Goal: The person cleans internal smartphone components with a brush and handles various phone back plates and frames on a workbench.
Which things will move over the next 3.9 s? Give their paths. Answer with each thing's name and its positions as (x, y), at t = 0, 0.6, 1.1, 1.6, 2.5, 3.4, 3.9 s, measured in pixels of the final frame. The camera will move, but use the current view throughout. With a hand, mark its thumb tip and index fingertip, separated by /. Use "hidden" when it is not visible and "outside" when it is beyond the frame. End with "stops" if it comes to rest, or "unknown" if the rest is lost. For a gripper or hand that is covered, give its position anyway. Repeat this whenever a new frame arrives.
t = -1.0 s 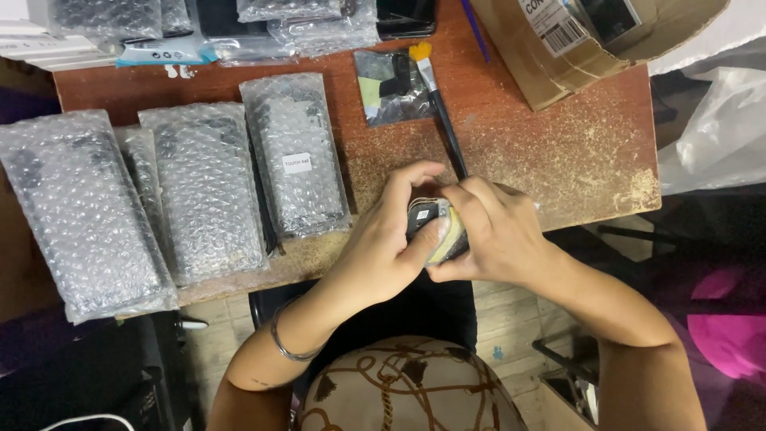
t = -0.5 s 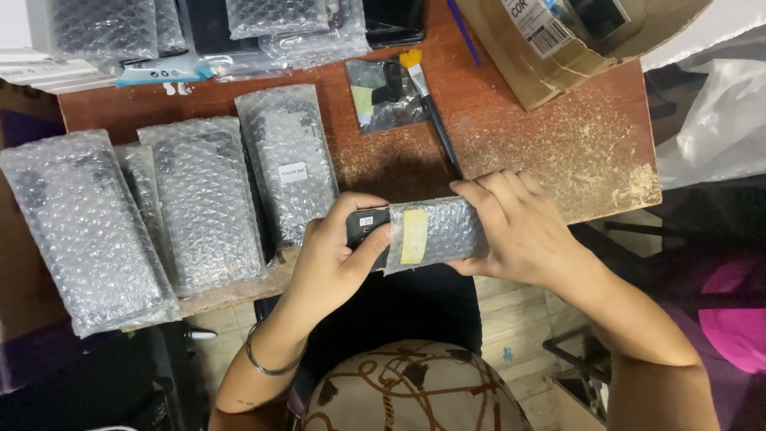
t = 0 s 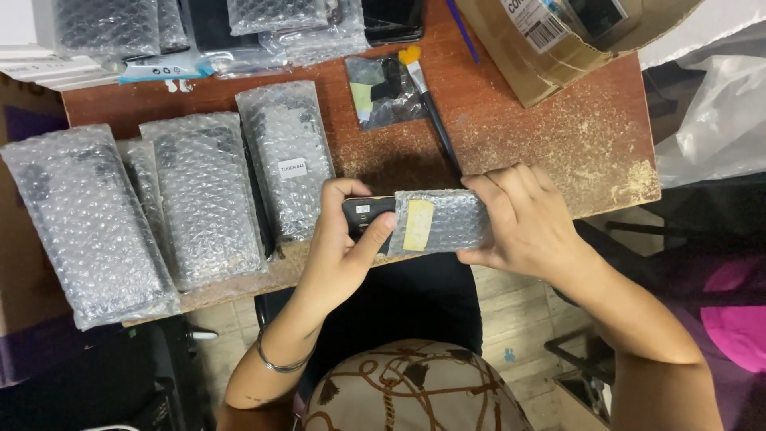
bubble wrap sleeve with yellow tape: (443, 221) (421, 234) (416, 222) (407, 220) (409, 216) (328, 161) (297, 131)
stack of black phone back plates: (373, 220) (401, 238) (442, 220) (417, 222) (415, 215) hidden hidden
left hand: (386, 217)/(363, 197) (439, 326)/(371, 148) (468, 295)/(418, 127) (456, 268)/(406, 142) (449, 266)/(405, 154) (340, 227)/(275, 196) (404, 194)/(402, 170)
right hand: (449, 253)/(467, 180) (411, 284)/(417, 171) (450, 306)/(493, 152) (432, 350)/(399, 209) (432, 343)/(425, 207) (338, 78)/(332, 77) (449, 135)/(456, 98)

